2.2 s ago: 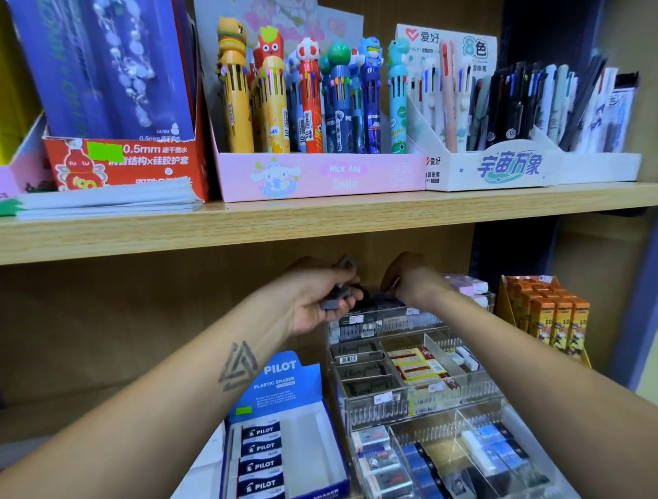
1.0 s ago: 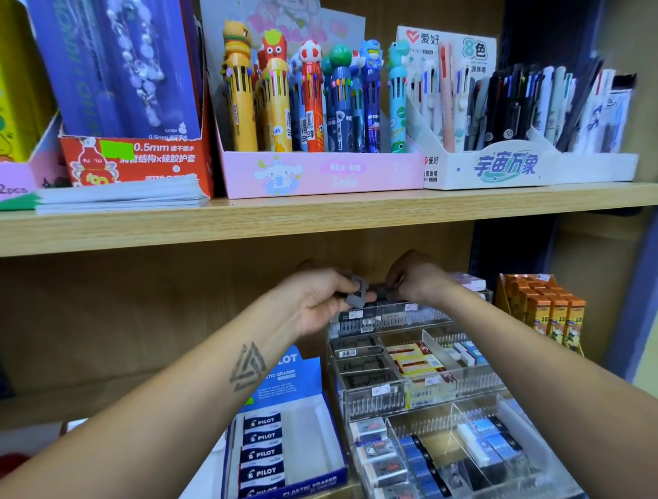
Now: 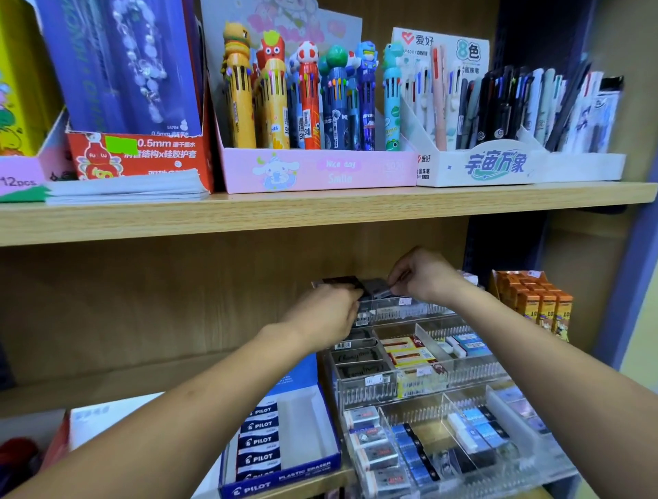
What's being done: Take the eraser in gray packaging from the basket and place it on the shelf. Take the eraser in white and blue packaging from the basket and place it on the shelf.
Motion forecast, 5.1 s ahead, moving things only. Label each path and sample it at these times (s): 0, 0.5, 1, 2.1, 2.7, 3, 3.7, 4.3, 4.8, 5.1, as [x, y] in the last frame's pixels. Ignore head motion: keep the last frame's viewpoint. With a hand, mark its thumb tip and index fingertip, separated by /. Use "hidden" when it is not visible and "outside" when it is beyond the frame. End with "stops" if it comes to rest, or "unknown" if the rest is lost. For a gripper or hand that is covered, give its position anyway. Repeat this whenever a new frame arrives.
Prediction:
left hand: [356, 302]/[359, 297] [343, 304]/[359, 288] outside outside outside outside outside outside outside outside
right hand: [392, 291]/[388, 285] [397, 296]/[369, 296] outside outside outside outside outside outside outside outside

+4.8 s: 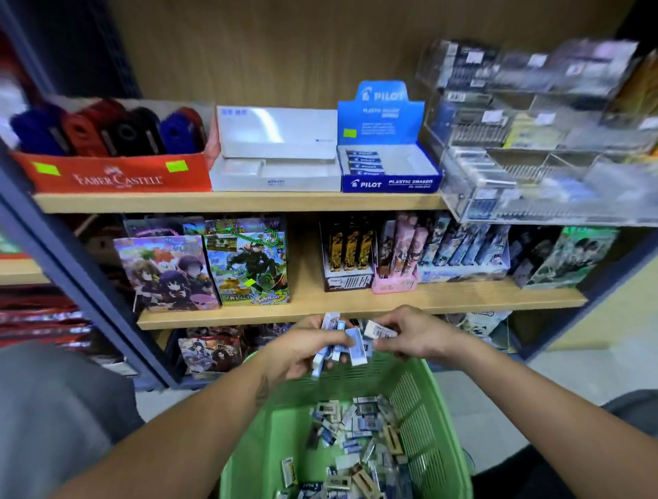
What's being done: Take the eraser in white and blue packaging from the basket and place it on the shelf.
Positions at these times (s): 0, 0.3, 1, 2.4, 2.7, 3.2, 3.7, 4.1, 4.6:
bunch of white and blue erasers: [331, 343] [336, 304] [385, 134] [499, 2] [486, 4] outside [510, 4] [527, 49] [575, 99]
white eraser with black print: [379, 331] [387, 276] [438, 112] [544, 39] [521, 38] [505, 47] [516, 37] [526, 27] [544, 10]
pale purple and blue eraser: [356, 347] [366, 308] [428, 146] outside outside outside outside [616, 29] outside
white and blue eraser with dark logo: hidden hidden hidden hidden hidden hidden hidden [572, 48] [615, 100]
left hand: [352, 346]/[354, 332] [363, 302]/[363, 285] [422, 128]/[421, 109] outside outside outside outside [567, 50]/[568, 36] [599, 100]/[592, 91]
right hand: [368, 345]/[362, 335] [381, 292]/[387, 273] [464, 122]/[465, 104] [558, 35]/[558, 31] [533, 35]/[530, 31] [516, 37]/[502, 35] [538, 11]/outside [600, 52]/[626, 23] outside

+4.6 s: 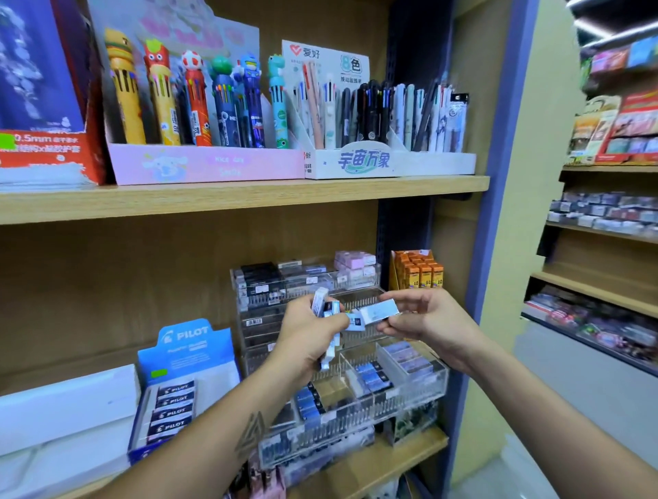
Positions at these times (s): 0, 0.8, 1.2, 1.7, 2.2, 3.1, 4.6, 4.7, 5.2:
bunch of white and blue erasers: [329, 324] [331, 341] [328, 341] [327, 342] [327, 342] [290, 292] [276, 326] [276, 325] [295, 330]
pale purple and blue eraser: [378, 311] [408, 339] [397, 343] [400, 340] [395, 341] hidden hidden hidden hidden
white and blue eraser with dark logo: [354, 322] [360, 337] [359, 336] [359, 336] [358, 337] [333, 276] hidden hidden hidden
light blue and white eraser: hidden hidden hidden hidden hidden hidden [298, 309] [297, 307] [335, 318]
light blue and white eraser: hidden hidden hidden hidden hidden hidden [274, 326] [273, 327] [297, 337]
left hand: [343, 324]/[338, 316] [349, 341]/[350, 331] [350, 341]/[349, 327] [349, 342]/[348, 328] [349, 344]/[349, 330] [305, 275]/[304, 276] [305, 294]/[313, 304] [306, 289]/[316, 301] [327, 318]/[329, 323]
right hand: [389, 323]/[381, 301] [412, 342]/[404, 334] [416, 333]/[399, 330] [412, 340]/[403, 330] [408, 334]/[403, 337] [330, 282]/[335, 266] [308, 311]/[304, 292] [310, 308]/[309, 290] [351, 325]/[349, 308]

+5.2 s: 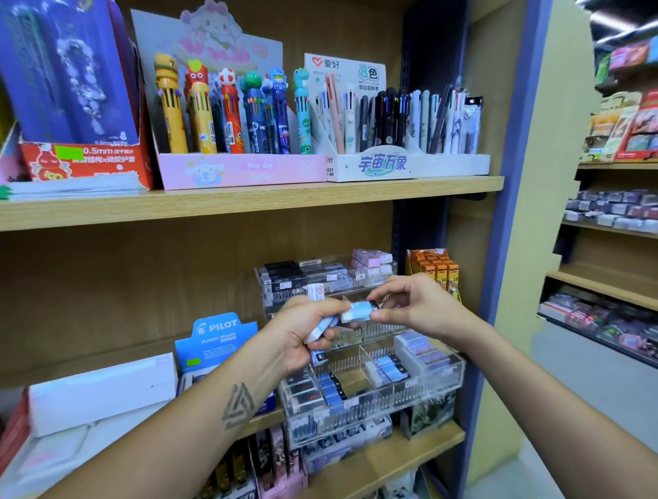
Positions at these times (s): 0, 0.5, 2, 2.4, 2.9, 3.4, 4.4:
bunch of white and blue erasers: [319, 323] [332, 348] [325, 348] [319, 349] [339, 351] [334, 356] [297, 356]
light blue and white eraser: [357, 312] [393, 368] [384, 377] [384, 377] [384, 377] hidden hidden
light blue and white eraser: [321, 329] [336, 354] [329, 363] [330, 365] [384, 335] [384, 360] hidden
blue eraser with black band: hidden hidden hidden hidden hidden [350, 356] [346, 375]
navy and white Pilot eraser: hidden hidden hidden hidden hidden [339, 329] [304, 326]
left hand: [348, 311]/[349, 317] [365, 336]/[361, 339] [337, 323]/[345, 333] [334, 317]/[345, 331] [362, 338]/[361, 340] [346, 357]/[354, 343] [320, 348]/[321, 348]
right hand: [372, 319]/[368, 302] [405, 367]/[400, 354] [336, 360]/[339, 346] [341, 352]/[340, 338] [399, 343]/[389, 325] [395, 352]/[390, 346] [353, 380]/[352, 367]

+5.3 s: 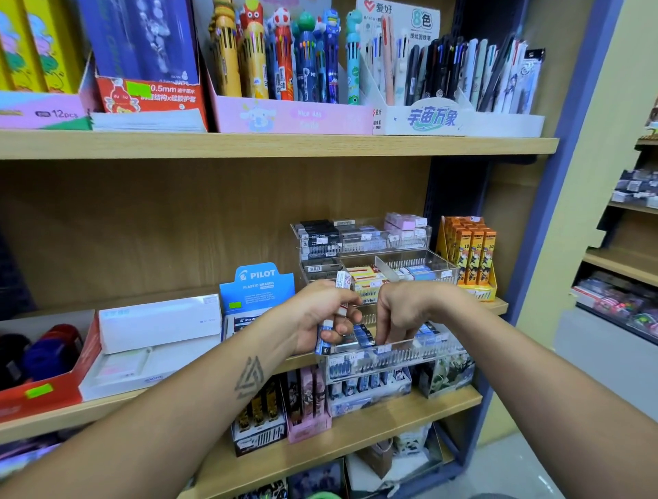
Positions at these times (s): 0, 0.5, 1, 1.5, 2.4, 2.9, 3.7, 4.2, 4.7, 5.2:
navy and white Pilot eraser: [342, 283] [346, 284] [350, 288] [371, 296] [298, 294] [262, 313] [261, 316] [271, 314] [282, 312] [282, 312]
small blue eraser: hidden hidden hidden hidden hidden hidden hidden hidden [253, 291] [363, 294]
left hand: [359, 302]/[359, 301] [362, 305]/[364, 308] [356, 317]/[364, 316] [357, 304]/[360, 298] [242, 312]/[257, 286] [242, 319]/[244, 316] [241, 318]/[242, 323] [241, 317]/[245, 320] [257, 297]/[256, 290] [354, 301]/[349, 301]
right hand: [391, 343]/[381, 341] [386, 341]/[376, 328] [380, 313]/[360, 294] [378, 317]/[372, 293] [300, 304]/[300, 293] [278, 305]/[269, 302] [271, 308]/[268, 296] [267, 307]/[262, 304] [275, 297]/[257, 279] [365, 308]/[360, 291]

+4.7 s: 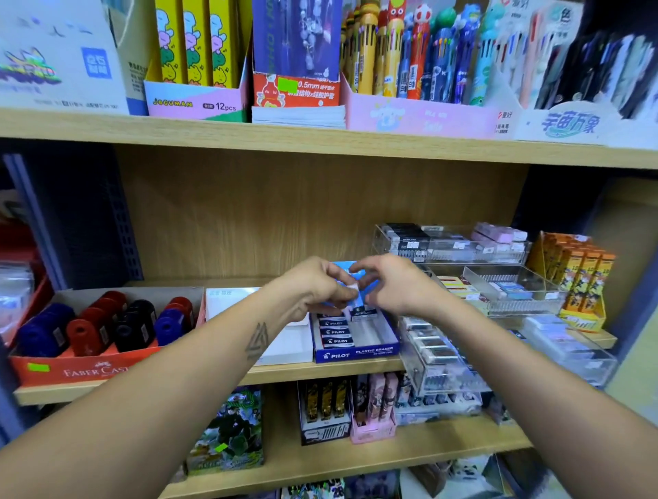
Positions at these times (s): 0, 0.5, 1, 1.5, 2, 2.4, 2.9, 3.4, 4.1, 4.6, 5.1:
small blue eraser: [352, 289] [470, 307] [467, 349] [470, 342] [475, 354] hidden hidden hidden hidden hidden hidden
left hand: [352, 295]/[352, 288] [456, 314]/[453, 313] [462, 349]/[438, 358] [462, 346]/[445, 355] [337, 413]/[341, 416] outside outside outside outside outside outside
right hand: [369, 298]/[351, 277] [467, 322]/[463, 304] [481, 343]/[476, 340] [478, 325]/[469, 324] [368, 414]/[357, 408] outside outside outside outside outside outside

